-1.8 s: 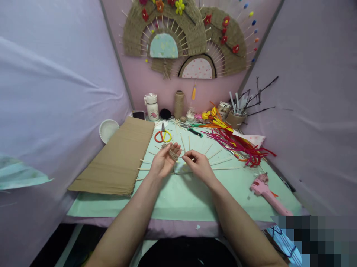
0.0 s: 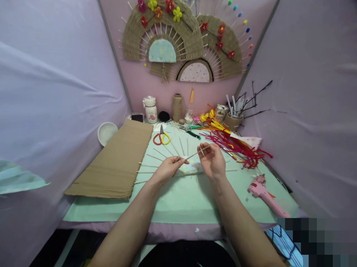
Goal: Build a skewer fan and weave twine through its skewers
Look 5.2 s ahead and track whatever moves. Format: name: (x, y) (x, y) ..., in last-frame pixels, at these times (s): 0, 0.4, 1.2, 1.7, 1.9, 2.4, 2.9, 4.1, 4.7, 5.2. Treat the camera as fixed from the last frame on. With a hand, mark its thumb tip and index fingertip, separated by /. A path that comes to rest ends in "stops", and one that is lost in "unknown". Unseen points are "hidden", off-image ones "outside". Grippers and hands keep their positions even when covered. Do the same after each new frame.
small bundle of jute twine: (192, 155) (184, 148) (177, 151) (174, 159) (180, 159) (182, 159) (186, 160) (178, 153) (173, 161) (179, 158)
left hand: (187, 158)/(188, 163) (174, 146)/(177, 149) (167, 144)/(170, 140) (172, 146)/(175, 142) (183, 153)/(186, 150) (186, 156)/(186, 154) (189, 158)/(188, 163) (174, 147)/(174, 153) (167, 144)/(169, 157) (178, 150)/(179, 161)
right hand: (210, 145)/(212, 147) (201, 148)/(203, 151) (184, 160)/(184, 164) (183, 156)/(182, 156) (187, 152)/(183, 153) (185, 155)/(186, 157) (189, 154)/(191, 155) (192, 151)/(194, 153) (176, 164)/(176, 163) (183, 157)/(180, 158)

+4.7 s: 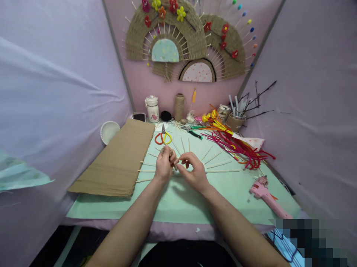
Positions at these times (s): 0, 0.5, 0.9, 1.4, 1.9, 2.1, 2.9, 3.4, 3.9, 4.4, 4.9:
small bundle of jute twine: (175, 161) (180, 158) (182, 158) (188, 154) (188, 156) (189, 156) (201, 153) (192, 158) (191, 154) (176, 156) (173, 159)
left hand: (169, 143)/(171, 156) (180, 149)/(180, 161) (181, 150)/(182, 160) (189, 154)/(187, 164) (190, 156)/(187, 165) (190, 156)/(190, 166) (190, 157)/(191, 165) (193, 161)/(196, 158) (186, 154)/(188, 156) (171, 146)/(173, 149) (169, 144)/(170, 146)
right hand: (178, 164)/(178, 162) (185, 157)/(182, 158) (185, 157)/(185, 159) (190, 151)/(189, 154) (189, 156)/(185, 154) (190, 154)/(188, 156) (214, 142)/(212, 144) (200, 148)/(196, 150) (204, 147)/(200, 148) (181, 160)/(179, 161) (177, 165)/(174, 165)

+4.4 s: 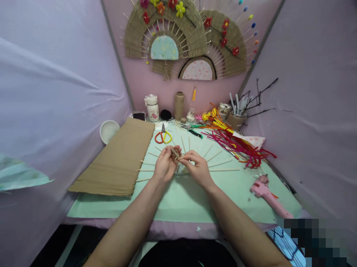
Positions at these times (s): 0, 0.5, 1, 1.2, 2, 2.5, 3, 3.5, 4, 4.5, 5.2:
small bundle of jute twine: (176, 155) (173, 158) (172, 160) (172, 159) (181, 156) (183, 155) (186, 153) (186, 153) (187, 153) (187, 153) (193, 153)
left hand: (171, 145)/(173, 149) (169, 143)/(170, 145) (169, 142)/(171, 147) (168, 142)/(173, 146) (181, 163)/(180, 143) (190, 165)/(182, 144) (187, 156)/(191, 155) (186, 155)/(188, 159) (187, 156)/(190, 159) (187, 156)/(187, 164) (189, 157)/(191, 162)
right hand: (181, 159)/(179, 160) (176, 164)/(174, 165) (174, 166)/(172, 167) (174, 167)/(172, 165) (180, 159)/(183, 158) (183, 157)/(183, 160) (189, 152)/(188, 156) (188, 155)/(186, 148) (189, 154)/(186, 150) (188, 155)/(185, 151) (199, 146)/(198, 148)

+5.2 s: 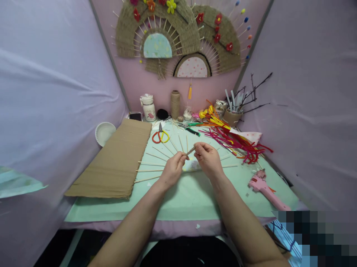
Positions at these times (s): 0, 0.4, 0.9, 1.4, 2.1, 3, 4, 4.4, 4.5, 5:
small bundle of jute twine: (190, 151) (191, 149) (182, 152) (185, 151) (184, 152) (186, 164) (187, 158) (187, 155) (188, 155) (183, 156)
left hand: (186, 156)/(188, 161) (182, 153)/(186, 158) (181, 154)/(183, 158) (181, 153)/(183, 156) (182, 153)/(187, 154) (187, 157)/(188, 162) (191, 156)/(187, 164) (187, 154)/(183, 165) (188, 156)/(184, 166) (180, 149)/(186, 151)
right hand: (195, 144)/(194, 146) (201, 141)/(200, 143) (183, 154)/(178, 151) (187, 151)/(185, 157) (184, 153)/(185, 162) (186, 157)/(184, 152) (188, 152)/(188, 151) (188, 158)/(182, 150) (188, 156)/(183, 152) (184, 156)/(182, 158)

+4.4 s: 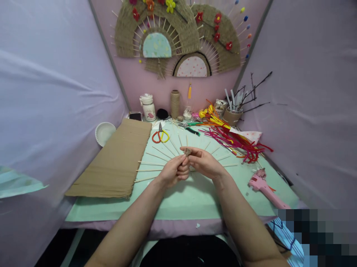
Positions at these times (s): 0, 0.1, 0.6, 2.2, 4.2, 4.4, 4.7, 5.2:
small bundle of jute twine: (187, 155) (188, 155) (183, 156) hidden (162, 144) (171, 148) (175, 149) (182, 154)
red and yellow scissors: (160, 133) (160, 133) (160, 133) (160, 133) (189, 183) (195, 184) (196, 182) (202, 180)
left hand: (187, 154)/(183, 164) (188, 155)/(184, 166) (180, 149)/(187, 150) unknown
right hand: (188, 157)/(182, 149) (188, 156)/(183, 152) (184, 155)/(183, 158) (166, 134)/(166, 133) (195, 192)/(181, 188) (199, 186)/(189, 192) (200, 184)/(190, 191) (205, 175)/(195, 185)

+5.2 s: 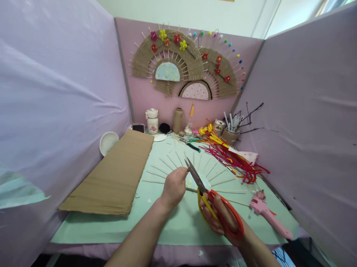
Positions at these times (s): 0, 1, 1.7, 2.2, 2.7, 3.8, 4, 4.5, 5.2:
small bundle of jute twine: (187, 170) (178, 163) (181, 164) (186, 167) (186, 168) (184, 165) (185, 165) (162, 160) (161, 160)
red and yellow scissors: (208, 198) (199, 207) (202, 205) (205, 200) (225, 191) (200, 160) (199, 158) (172, 145) (155, 143)
left hand: (185, 173)/(190, 177) (177, 166)/(180, 168) (179, 167)/(183, 171) (185, 170)/(186, 177) (184, 169)/(185, 177) (184, 167)/(185, 175) (187, 167)/(186, 176) (163, 160)/(165, 163) (163, 160)/(164, 162)
right hand: (214, 193)/(201, 203) (214, 206)/(194, 223) (214, 203)/(198, 223) (215, 195)/(200, 213) (227, 185)/(215, 202) (186, 162)/(194, 161) (185, 161)/(193, 161) (171, 150)/(174, 148) (156, 143)/(159, 143)

